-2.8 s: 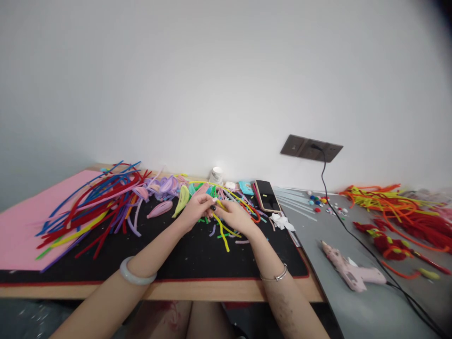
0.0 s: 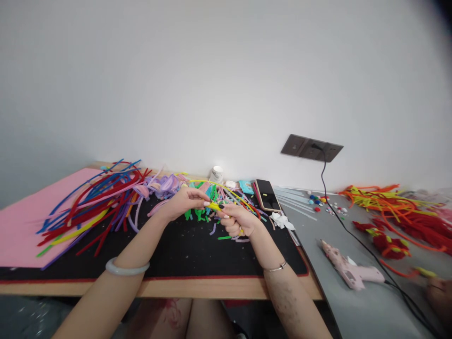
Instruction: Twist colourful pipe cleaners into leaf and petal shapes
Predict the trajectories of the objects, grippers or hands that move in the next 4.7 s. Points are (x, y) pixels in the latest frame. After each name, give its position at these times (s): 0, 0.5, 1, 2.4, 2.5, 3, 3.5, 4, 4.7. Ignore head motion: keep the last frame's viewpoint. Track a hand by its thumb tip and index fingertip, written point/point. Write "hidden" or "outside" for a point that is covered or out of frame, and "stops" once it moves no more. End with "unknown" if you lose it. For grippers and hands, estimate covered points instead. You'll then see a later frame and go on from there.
bunch of folded yellow pipe cleaners: (218, 208) (219, 207) (219, 212) (218, 204) (215, 198) (213, 201) (214, 204) (217, 210) (207, 211)
left hand: (209, 204)/(209, 202) (211, 204)/(207, 205) (212, 216)/(207, 215) (211, 198)/(208, 197) (212, 194)/(211, 190) (209, 192)/(211, 185) (210, 192)/(206, 192) (211, 193)/(203, 197) (201, 187)/(200, 183)
right hand: (219, 210)/(227, 216) (222, 206)/(230, 214) (225, 212)/(226, 220) (220, 204)/(224, 213) (217, 202)/(221, 211) (215, 206)/(217, 215) (217, 208)/(221, 217) (214, 206)/(215, 214) (228, 193)/(222, 199)

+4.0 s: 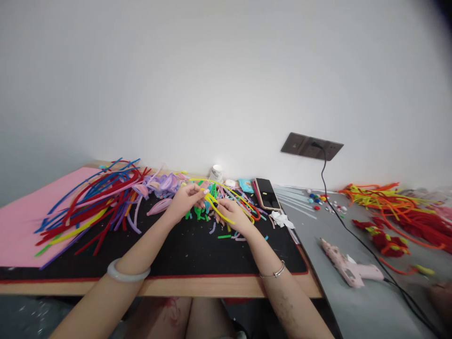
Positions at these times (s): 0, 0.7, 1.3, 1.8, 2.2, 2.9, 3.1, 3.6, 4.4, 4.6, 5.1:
bunch of folded yellow pipe cleaners: (217, 209) (206, 210) hidden hidden hidden (210, 216) stops
single yellow pipe cleaner: hidden (228, 193) (224, 230) (226, 233) (219, 229) (213, 215) (214, 216) (217, 222) (218, 221) (218, 220) (220, 218)
left hand: (211, 192)/(203, 196) (200, 186)/(200, 181) (215, 208)/(210, 215) (213, 212)/(208, 222) (213, 205)/(213, 210) (210, 199)/(202, 209) (211, 201)/(203, 211) (213, 203)/(210, 212) (215, 205)/(205, 215) (215, 208)/(208, 216) (216, 218)/(208, 223)
right hand: (214, 205)/(215, 213) (228, 192)/(222, 198) (222, 216)/(216, 224) (214, 215)/(211, 223) (214, 210)/(214, 219) (214, 211)/(216, 218) (221, 205)/(219, 210) (215, 212)/(216, 215) (213, 213)/(214, 213) (215, 213)/(213, 214) (217, 218)/(215, 218)

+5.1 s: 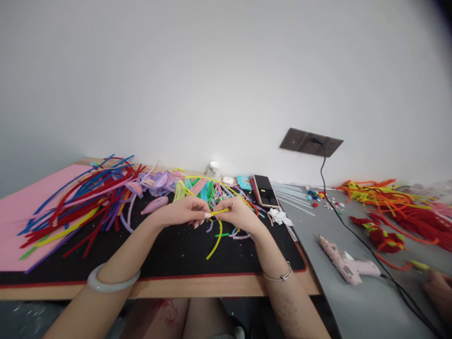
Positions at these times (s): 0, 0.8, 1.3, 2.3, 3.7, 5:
single yellow pipe cleaner: (218, 217) (217, 215) (211, 211) (206, 208) (212, 218) (205, 196)
left hand: (213, 216)/(204, 222) (214, 204)/(206, 212) (218, 202)/(216, 202) (216, 201)/(213, 199) (213, 197)/(209, 202) (203, 187)/(201, 190)
right hand: (214, 216)/(212, 217) (216, 210)/(214, 212) (214, 207)/(217, 212) (216, 199)/(222, 205) (210, 205)/(212, 201) (209, 191)/(206, 191)

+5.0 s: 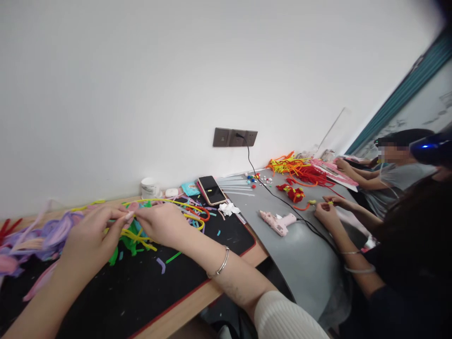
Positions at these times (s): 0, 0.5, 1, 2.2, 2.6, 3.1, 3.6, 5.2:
single yellow pipe cleaner: (134, 226) (143, 231) (153, 236) (134, 225) (149, 241) (145, 218) (142, 223) (139, 228)

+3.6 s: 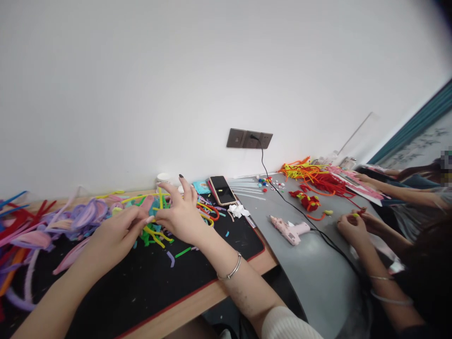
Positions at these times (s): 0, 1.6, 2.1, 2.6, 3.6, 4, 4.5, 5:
single yellow pipe cleaner: (157, 216) (153, 220) (162, 235) (153, 221) (153, 216) (155, 221) (154, 220) (159, 219)
left hand: (148, 219)/(144, 226) (149, 220)/(153, 221) (153, 226)/(155, 231) (150, 220)/(146, 234) (146, 216)/(151, 221) (153, 221)/(154, 230) (149, 223)/(149, 233) (154, 223)/(157, 224)
right hand: (155, 219)/(158, 219) (153, 222)/(153, 226) (158, 231)/(164, 231) (155, 223)/(160, 226) (158, 218)/(149, 220) (154, 228)/(158, 229) (156, 226)/(161, 231) (160, 223)/(165, 229)

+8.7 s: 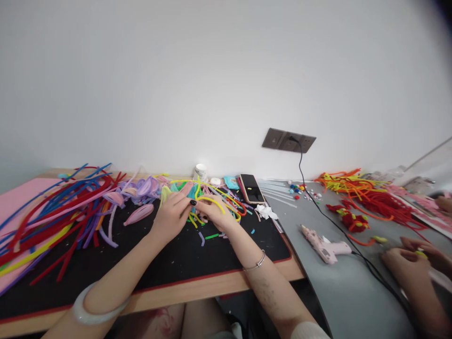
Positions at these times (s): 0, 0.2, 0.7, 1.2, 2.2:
left hand: (191, 202)/(192, 207) (194, 205)/(196, 207) (195, 208)/(200, 210) (194, 207)/(199, 208) (199, 209)/(197, 204)
right hand: (193, 203)/(197, 206) (198, 195)/(199, 206) (198, 196)/(202, 203) (198, 203)/(206, 207) (203, 199)/(207, 207)

